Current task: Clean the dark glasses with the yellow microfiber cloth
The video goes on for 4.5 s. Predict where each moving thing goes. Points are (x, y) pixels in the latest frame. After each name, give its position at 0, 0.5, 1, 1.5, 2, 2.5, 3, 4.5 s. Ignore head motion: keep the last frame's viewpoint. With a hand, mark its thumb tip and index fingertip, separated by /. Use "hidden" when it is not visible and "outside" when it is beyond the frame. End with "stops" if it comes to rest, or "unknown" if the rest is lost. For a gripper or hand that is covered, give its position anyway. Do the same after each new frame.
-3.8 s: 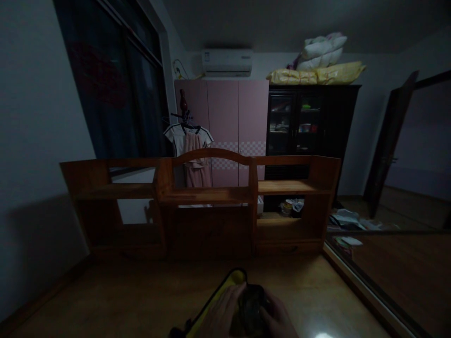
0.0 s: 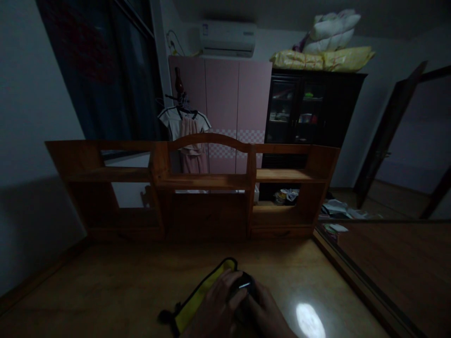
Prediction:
yellow and gray microfiber cloth: (206, 295) (229, 283) (208, 291) (221, 286) (220, 288) (218, 289) (221, 286) (235, 324)
left hand: (228, 307)/(246, 293) (239, 316)/(247, 279) (227, 313)/(246, 283) (232, 320)/(249, 280) (232, 307)/(254, 297) (238, 313)/(253, 284) (237, 310)/(251, 282) (245, 314)/(228, 262)
right hand: (244, 294)/(239, 278) (255, 295)/(248, 290) (244, 295)/(238, 277) (253, 294)/(248, 290) unknown

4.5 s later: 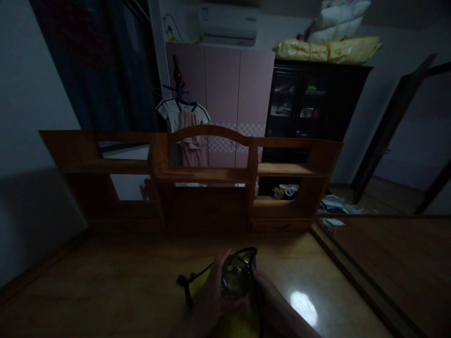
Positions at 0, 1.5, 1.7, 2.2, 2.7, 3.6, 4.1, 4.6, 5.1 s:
yellow and gray microfiber cloth: (236, 310) (217, 273) (217, 269) (228, 306) (229, 282) (231, 281) (231, 268) (232, 267) (233, 282)
small dark glass cup: (235, 277) (241, 288) (239, 286) (232, 276) (243, 288) (247, 275) (245, 278) (247, 286) (246, 278)
left hand: (246, 301)/(229, 253) (248, 316)/(242, 267) (246, 307)/(237, 263) (239, 291)/(230, 256) (250, 310)/(240, 263) (239, 295)/(248, 300) (248, 300)/(246, 285) (247, 311)/(251, 312) (240, 297)/(245, 292)
right hand: (250, 264)/(236, 265) (250, 267)/(230, 274) (252, 265)/(229, 272) (245, 277)/(242, 256) (254, 263)/(238, 263) (258, 259)/(245, 267) (252, 266)/(248, 256) (249, 271)/(247, 264) (256, 259)/(241, 266)

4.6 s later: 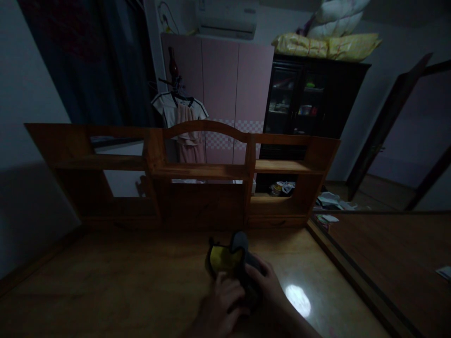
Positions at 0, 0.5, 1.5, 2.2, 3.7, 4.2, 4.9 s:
yellow and gray microfiber cloth: (229, 263) (229, 277) (228, 266) (230, 266) (223, 267) (226, 265) (238, 283)
small dark glass cup: (243, 281) (242, 273) (239, 273) (239, 275) (237, 272) (241, 270) (238, 266)
left hand: (243, 305)/(247, 306) (237, 292)/(241, 286) (241, 288)/(235, 275) (243, 291)/(240, 274) (239, 289)/(234, 275) (246, 293)/(239, 281) (239, 283)/(233, 272)
right hand: (246, 266)/(243, 260) (252, 255)/(237, 261) (246, 270)/(245, 251) (245, 276)/(243, 254) (249, 264)/(241, 253) (246, 271)/(239, 257) (247, 271)/(243, 251)

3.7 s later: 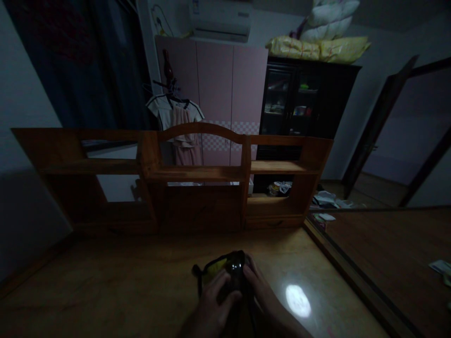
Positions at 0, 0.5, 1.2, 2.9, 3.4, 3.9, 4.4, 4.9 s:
yellow and gray microfiber cloth: (220, 270) (223, 268) (235, 286) (235, 282) (239, 290) (232, 284) stops
small dark glass cup: (235, 274) (238, 273) (235, 268) (227, 274) (235, 277) (229, 271) (222, 271) (222, 267)
left hand: (237, 291)/(232, 278) (243, 296)/(236, 283) (236, 285)/(231, 275) (229, 271)/(232, 267) (232, 281)/(238, 270) (227, 271)/(228, 265) (220, 263)/(223, 257) (219, 263)/(224, 254)
right hand: (246, 266)/(238, 255) (243, 273)/(236, 260) (244, 273)/(240, 253) (231, 315)/(229, 263) (243, 268)/(237, 256) (234, 284)/(239, 250) (238, 280)/(235, 252) (235, 283)/(233, 252)

